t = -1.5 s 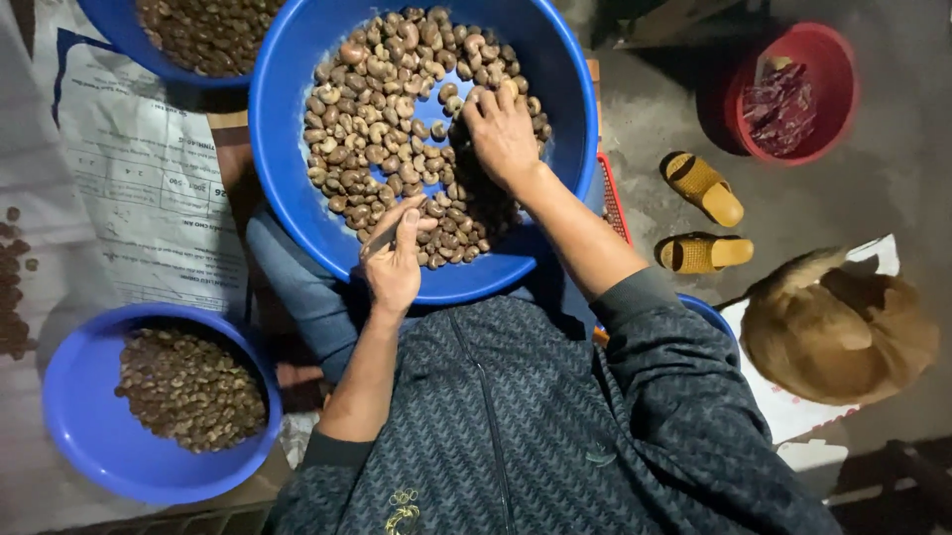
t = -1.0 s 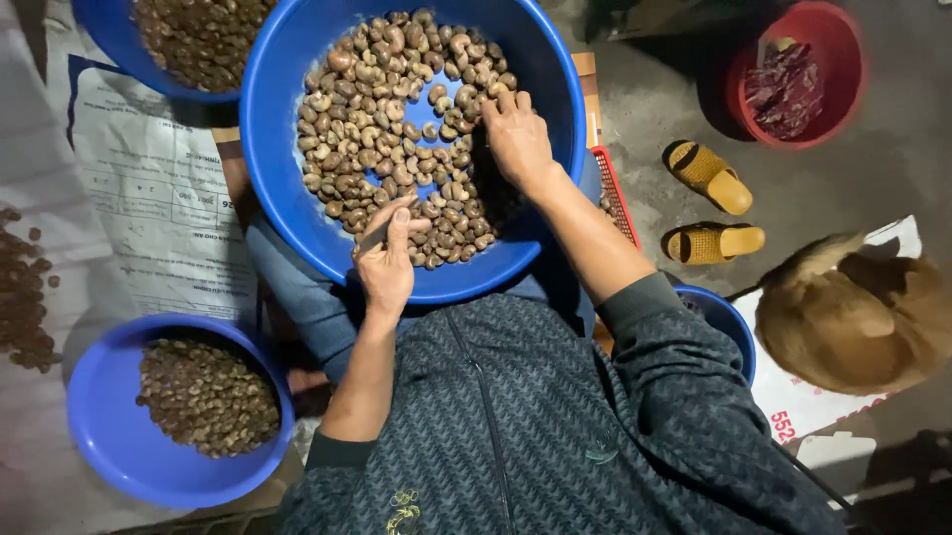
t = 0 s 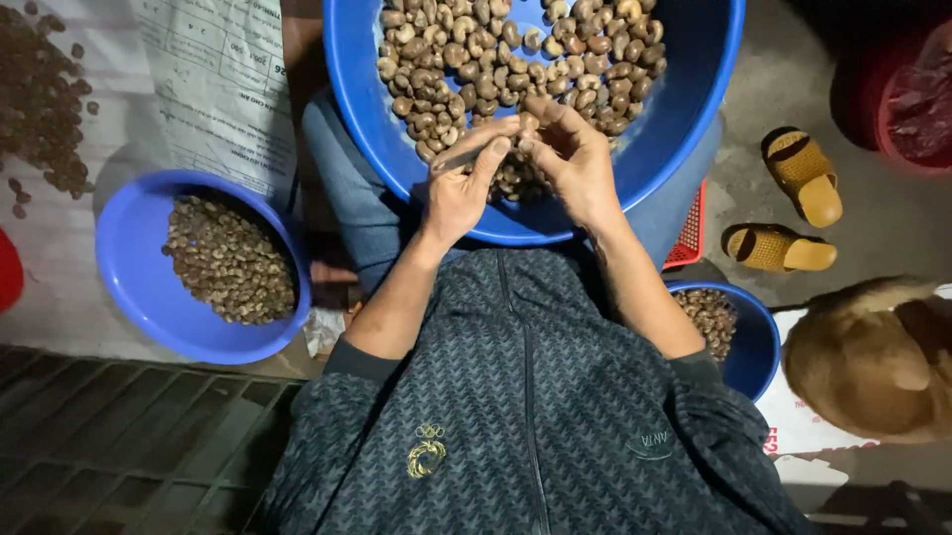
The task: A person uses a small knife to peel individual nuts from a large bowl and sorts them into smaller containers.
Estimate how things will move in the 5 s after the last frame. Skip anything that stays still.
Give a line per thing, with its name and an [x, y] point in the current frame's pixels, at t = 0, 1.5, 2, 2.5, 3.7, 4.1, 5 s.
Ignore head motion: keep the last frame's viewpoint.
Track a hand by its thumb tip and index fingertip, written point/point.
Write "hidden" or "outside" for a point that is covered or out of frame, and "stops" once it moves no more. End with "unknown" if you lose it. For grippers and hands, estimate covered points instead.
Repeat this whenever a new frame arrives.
right hand: [523, 144]/[532, 101] [517, 156]/[532, 116] [526, 150]/[536, 107] [524, 154]/[540, 115] [520, 154]/[535, 121] [516, 155]/[531, 129] [524, 156]/[538, 116]

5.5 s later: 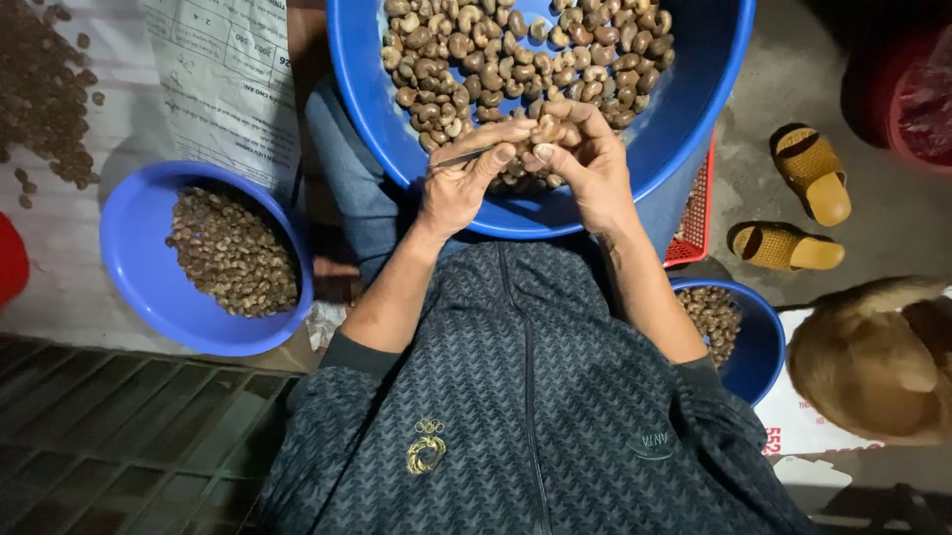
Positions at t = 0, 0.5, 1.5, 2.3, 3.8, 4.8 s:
handful of cashew nuts: [549, 131] [671, 146] hidden hidden hidden hidden
handful of cashew nuts: hidden hidden hidden [615, 14] [533, 131] [530, 132]
right hand: [543, 147]/[553, 108] [646, 152]/[676, 123] [748, 204]/[796, 191] [594, 55]/[599, 23] [532, 150]/[534, 116] [538, 146]/[528, 112]

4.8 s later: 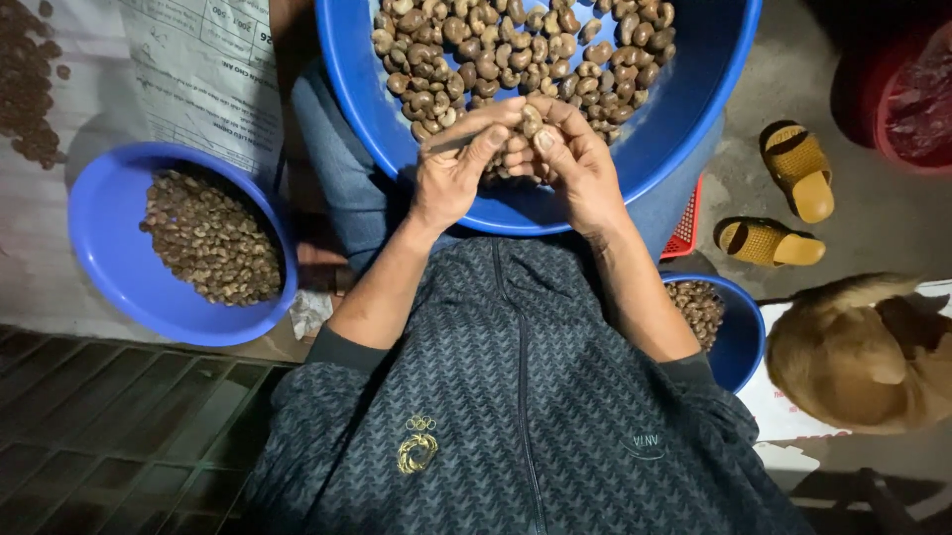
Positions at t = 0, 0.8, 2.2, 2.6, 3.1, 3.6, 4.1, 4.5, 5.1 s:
right hand: [540, 137]/[531, 101] [522, 148]/[533, 104] [542, 137]/[536, 99] [537, 141]/[529, 101] [537, 141]/[544, 105] [528, 142]/[540, 104] [538, 138]/[541, 96] [530, 148]/[537, 99] [528, 151]/[534, 103]

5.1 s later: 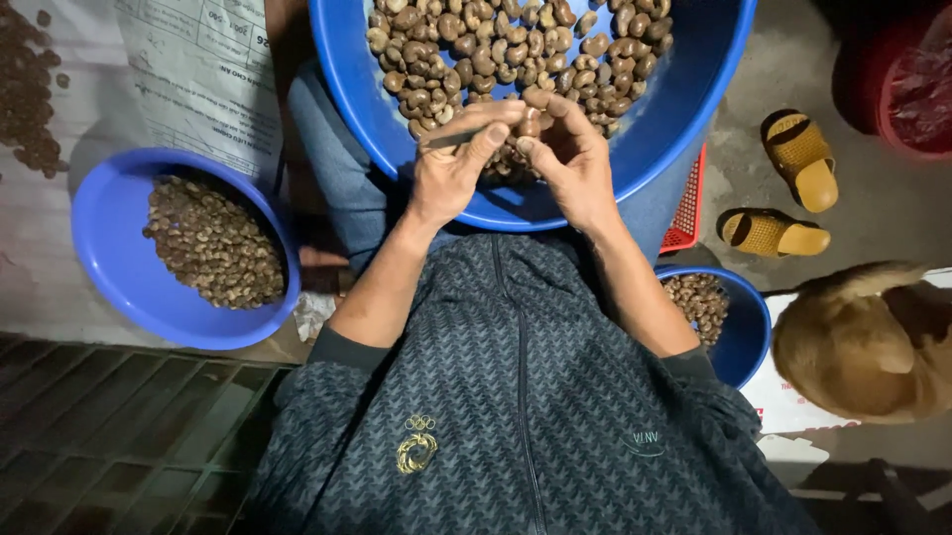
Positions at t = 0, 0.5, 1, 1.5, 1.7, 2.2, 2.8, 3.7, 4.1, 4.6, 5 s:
small flat knife: [452, 138] [453, 131] [488, 135] [470, 131] [457, 133] [457, 136] [459, 127] stops
handful of cashew nuts: [534, 123] [688, 158] [707, 301] hidden hidden hidden hidden hidden hidden hidden hidden
handful of cashew nuts: hidden hidden hidden hidden hidden outside [603, 2] [532, 119] [533, 121] [531, 121] [518, 128]
left hand: [505, 134]/[515, 113] [498, 118]/[508, 102] [519, 127]/[528, 110] [506, 125]/[517, 108] [497, 123]/[510, 106] [495, 129]/[506, 111] [493, 123]/[501, 104] stops
right hand: [526, 146]/[531, 97] [668, 157]/[700, 126] [697, 292]/[714, 289] [707, 127]/[731, 94] [594, 42]/outside outside [588, 19]/outside [529, 134]/[542, 100] [521, 141]/[539, 99] [520, 139]/[541, 93] [508, 142]/[525, 107]

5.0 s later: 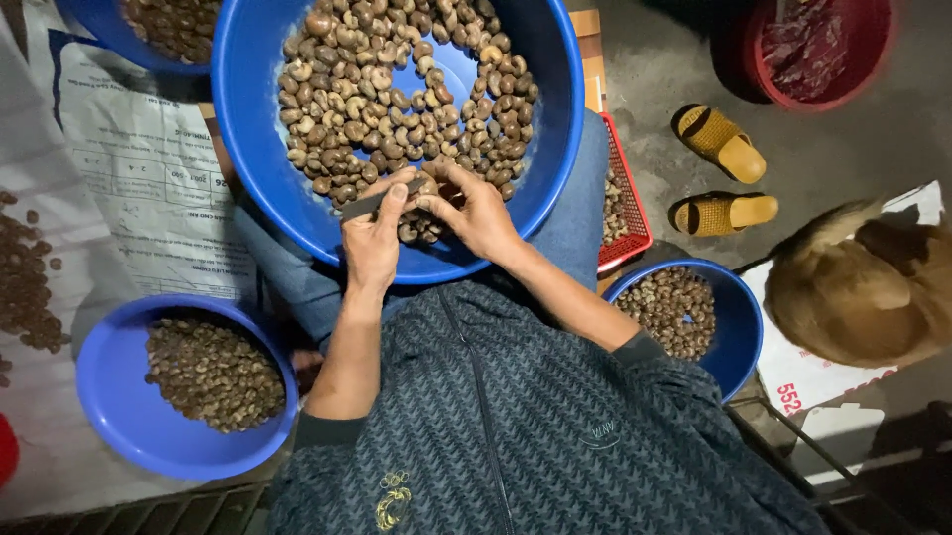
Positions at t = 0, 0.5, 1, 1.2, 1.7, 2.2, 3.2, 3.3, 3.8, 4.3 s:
handful of cashew nuts: [427, 187] [432, 184] [437, 180] [435, 180] [429, 179] [433, 179] [436, 186] [434, 186] [431, 185] [598, 179]
right hand: [421, 201]/[428, 170] [421, 198]/[426, 171] [430, 192]/[430, 165] [432, 191]/[432, 164] [432, 191]/[427, 164] [429, 198]/[429, 166] [425, 201]/[427, 162] [426, 201]/[428, 161] [427, 207]/[427, 163] [577, 190]/[600, 153]

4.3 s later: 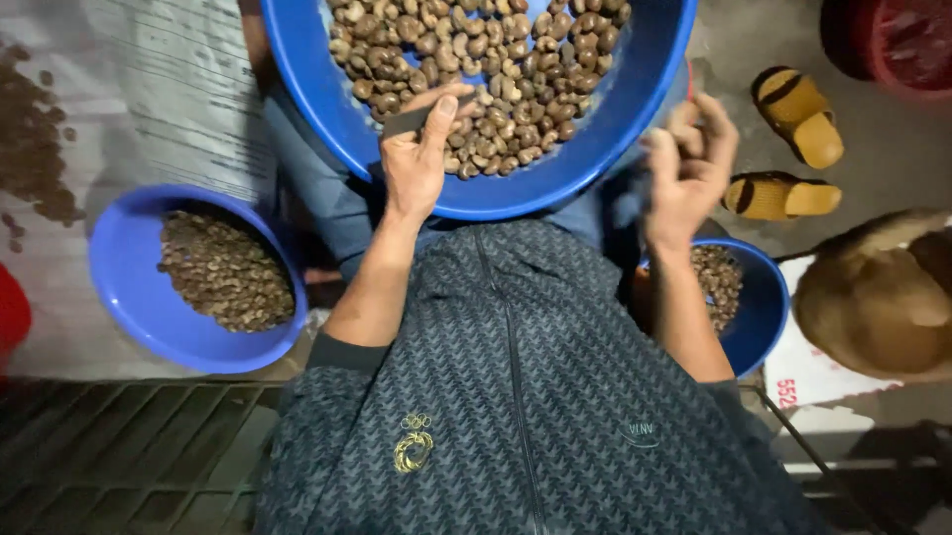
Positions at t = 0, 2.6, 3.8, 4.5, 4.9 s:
small flat knife: [416, 117] [415, 109] [397, 104] [390, 104] [427, 102]
handful of cashew nuts: hidden hidden hidden [465, 54] [488, 83]
left hand: [452, 106]/[461, 88] [444, 95]/[457, 84] [415, 83]/[437, 68] [406, 79]/[418, 55] [448, 83]/[466, 67]
right hand: [654, 142]/[695, 103] outside [448, 80]/[444, 69] [451, 78]/[463, 38] [487, 88]/[484, 63]

